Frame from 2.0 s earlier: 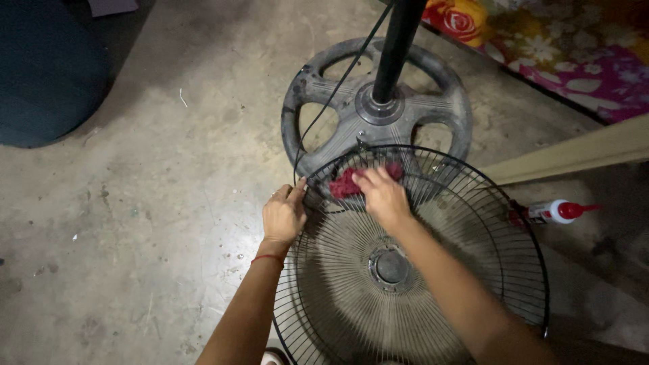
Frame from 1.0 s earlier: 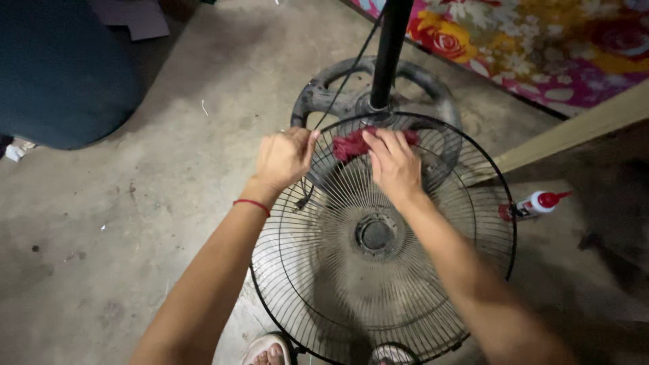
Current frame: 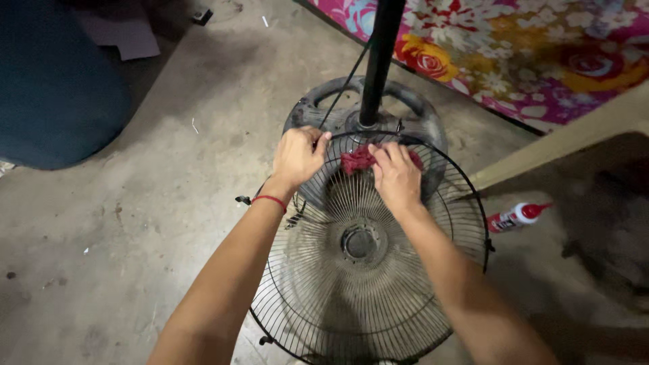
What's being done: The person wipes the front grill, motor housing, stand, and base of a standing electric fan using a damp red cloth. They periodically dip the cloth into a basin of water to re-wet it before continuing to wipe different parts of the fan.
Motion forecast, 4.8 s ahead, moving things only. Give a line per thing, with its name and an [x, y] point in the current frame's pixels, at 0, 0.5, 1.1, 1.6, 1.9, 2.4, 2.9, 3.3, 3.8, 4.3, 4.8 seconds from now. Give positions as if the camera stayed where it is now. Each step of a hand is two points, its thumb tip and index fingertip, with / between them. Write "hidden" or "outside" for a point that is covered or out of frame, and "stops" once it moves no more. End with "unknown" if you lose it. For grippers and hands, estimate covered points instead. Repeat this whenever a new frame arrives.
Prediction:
black wire fan grill: [362, 244] [362, 248] [369, 243] [371, 242] [371, 241] [371, 240] [374, 255] [384, 251] [386, 249] [346, 248] [364, 232]
red cloth: [365, 159] [357, 213] [356, 158] [356, 184] [393, 172] [409, 222] [391, 205] [369, 214] [390, 205] [393, 237] [378, 235]
left hand: [328, 135]/[323, 141] [314, 136]/[321, 151] [323, 133]/[323, 146] [331, 134]/[330, 139] [334, 132]/[330, 140] [332, 136]/[321, 136] [353, 149]/[340, 149] [357, 144]/[345, 143] [361, 144]/[350, 143] [307, 155]/[277, 167] [266, 240]/[274, 252]
right hand: [373, 167]/[370, 148] [368, 222]/[361, 210] [368, 167]/[362, 153] [372, 191]/[368, 177] [395, 182]/[401, 166] [414, 227]/[416, 214] [382, 215]/[389, 205] [370, 218]/[374, 207] [374, 213]/[376, 213] [403, 239]/[397, 226] [387, 234]/[381, 216]

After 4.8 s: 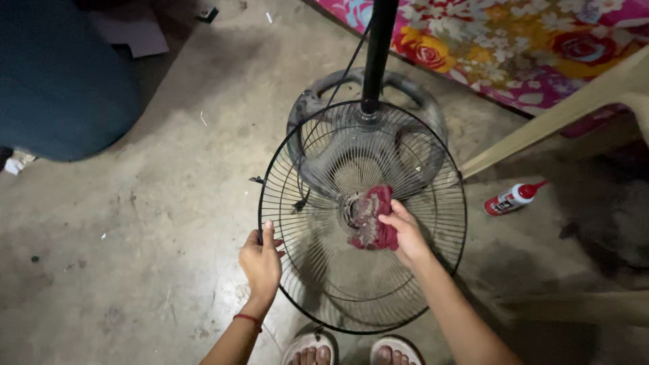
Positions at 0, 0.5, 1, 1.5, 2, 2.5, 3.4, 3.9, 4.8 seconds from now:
black wire fan grill: [360, 215] [366, 219] stops
red cloth: [373, 218] [348, 231] [348, 231] [362, 188] [343, 197] [358, 188] [358, 210] [371, 200] [367, 213]
left hand: [268, 222]/[275, 235] [273, 233]/[280, 242] [278, 235]/[280, 239] [275, 220]/[278, 214] [291, 219]/[289, 212] [286, 219]/[286, 213] [286, 224]/[286, 216] [282, 227]/[281, 218] [280, 224]/[281, 216]
right hand: [382, 217]/[376, 200] [352, 229]/[354, 217] [354, 262]/[343, 227] [370, 194]/[371, 178] [345, 212]/[341, 199] [351, 198]/[357, 187] [357, 217]/[362, 203] [366, 194]/[366, 183] [373, 201]/[372, 189]

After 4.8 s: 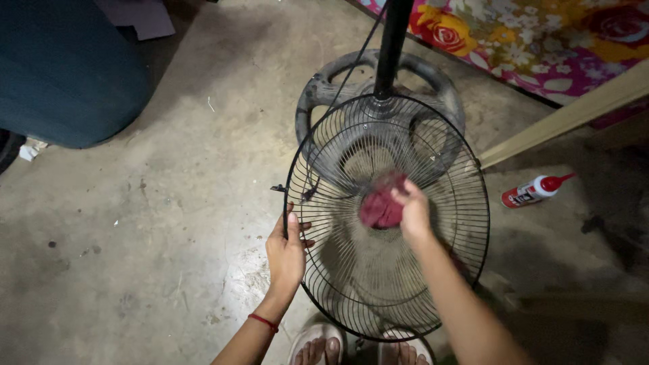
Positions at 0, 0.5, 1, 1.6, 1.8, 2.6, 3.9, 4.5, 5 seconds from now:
red cloth: [382, 203] [347, 213] [364, 182] [354, 218] [358, 236] [349, 222] [376, 222] [353, 227] [345, 200]
left hand: [292, 213]/[293, 204] [294, 212]/[294, 202] [290, 210]/[292, 201] [288, 210]/[290, 202] [287, 209]/[289, 201] [287, 202]/[290, 194] [288, 206]/[287, 195] [284, 214]/[274, 190] [286, 220]/[274, 179]
right hand: [389, 190]/[389, 177] [357, 222]/[357, 208] [366, 186]/[373, 170] [361, 246]/[350, 219] [365, 259]/[353, 236] [364, 240]/[353, 218] [375, 223]/[377, 205] [365, 250]/[350, 229] [357, 223]/[344, 204]

